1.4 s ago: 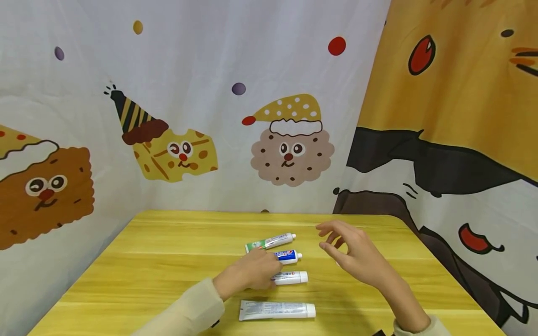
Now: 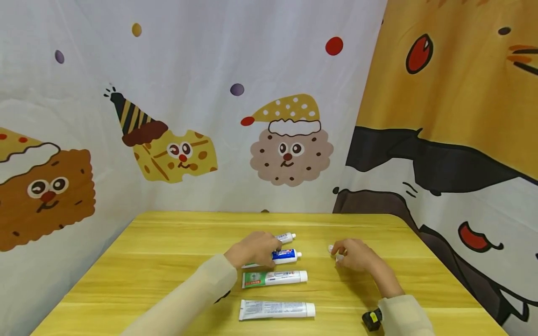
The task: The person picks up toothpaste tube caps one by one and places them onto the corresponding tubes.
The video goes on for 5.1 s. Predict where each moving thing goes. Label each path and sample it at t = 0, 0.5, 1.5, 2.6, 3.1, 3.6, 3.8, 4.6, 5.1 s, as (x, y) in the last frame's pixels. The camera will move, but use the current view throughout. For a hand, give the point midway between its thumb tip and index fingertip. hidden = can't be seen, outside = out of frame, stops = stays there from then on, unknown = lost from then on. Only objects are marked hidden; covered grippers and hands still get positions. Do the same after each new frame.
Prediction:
blue and green toothpaste tube: (274, 258) (273, 257) (278, 241) (279, 246) stops
large white toothpaste cap: (340, 259) (340, 258) (332, 228) (313, 231) (312, 235) stops
left hand: (278, 263) (278, 261) (288, 243) (289, 248) stops
right hand: (336, 261) (338, 261) (331, 230) (317, 232) (314, 237) stops

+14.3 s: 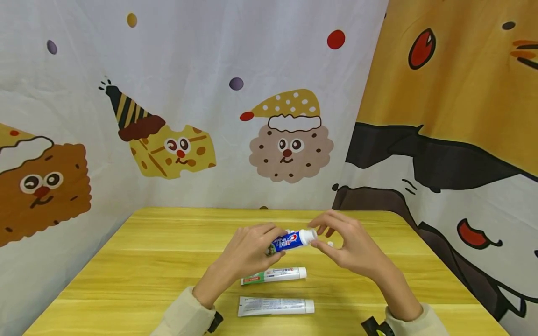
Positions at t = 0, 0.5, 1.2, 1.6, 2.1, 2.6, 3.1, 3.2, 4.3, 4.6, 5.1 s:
large white toothpaste cap: (311, 235) (311, 234) (312, 233) (311, 233) (308, 233) (304, 247) (303, 252) stops
small white toothpaste cap: (330, 244) (330, 244) (330, 244) (330, 244) (330, 244) (330, 244) (330, 244) (330, 244) (330, 244) (328, 238) (325, 230)
left hand: (287, 246) (287, 246) (288, 246) (288, 245) (287, 245) (283, 256) (281, 257) (281, 258) (282, 231) (279, 239) (280, 240)
right hand: (312, 238) (313, 238) (312, 237) (312, 236) (313, 235) (318, 231) (319, 231) (319, 231) (319, 230) (325, 245) (329, 246)

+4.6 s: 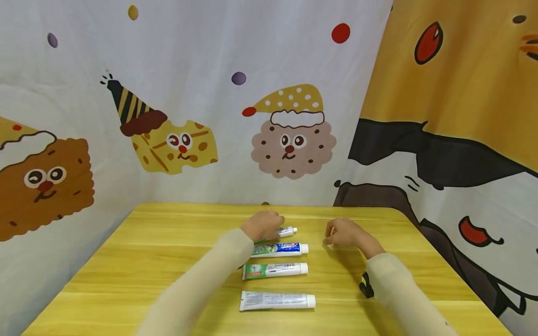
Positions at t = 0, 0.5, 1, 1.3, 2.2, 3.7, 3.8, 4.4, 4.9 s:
small white and green toothpaste tube: (275, 234) (276, 233) (279, 218) (285, 221) (287, 231) (291, 235) stops
small white toothpaste cap: (330, 236) (327, 227) (325, 219) (318, 216) (313, 222) (317, 229) stops
left hand: (281, 235) (282, 236) (287, 219) (293, 222) (298, 235) (299, 238) stops
right hand: (326, 242) (331, 243) (325, 221) (321, 216) (316, 225) (317, 233) stops

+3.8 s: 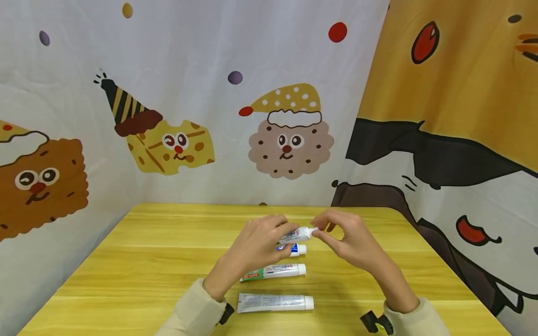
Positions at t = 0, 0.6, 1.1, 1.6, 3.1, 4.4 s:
small white and green toothpaste tube: (288, 236) (288, 238) (288, 238) (288, 238) (286, 233) (272, 235)
small white toothpaste cap: (314, 231) (314, 233) (313, 232) (312, 231) (309, 226) (297, 229)
left hand: (297, 239) (296, 240) (296, 240) (296, 239) (294, 234) (279, 230)

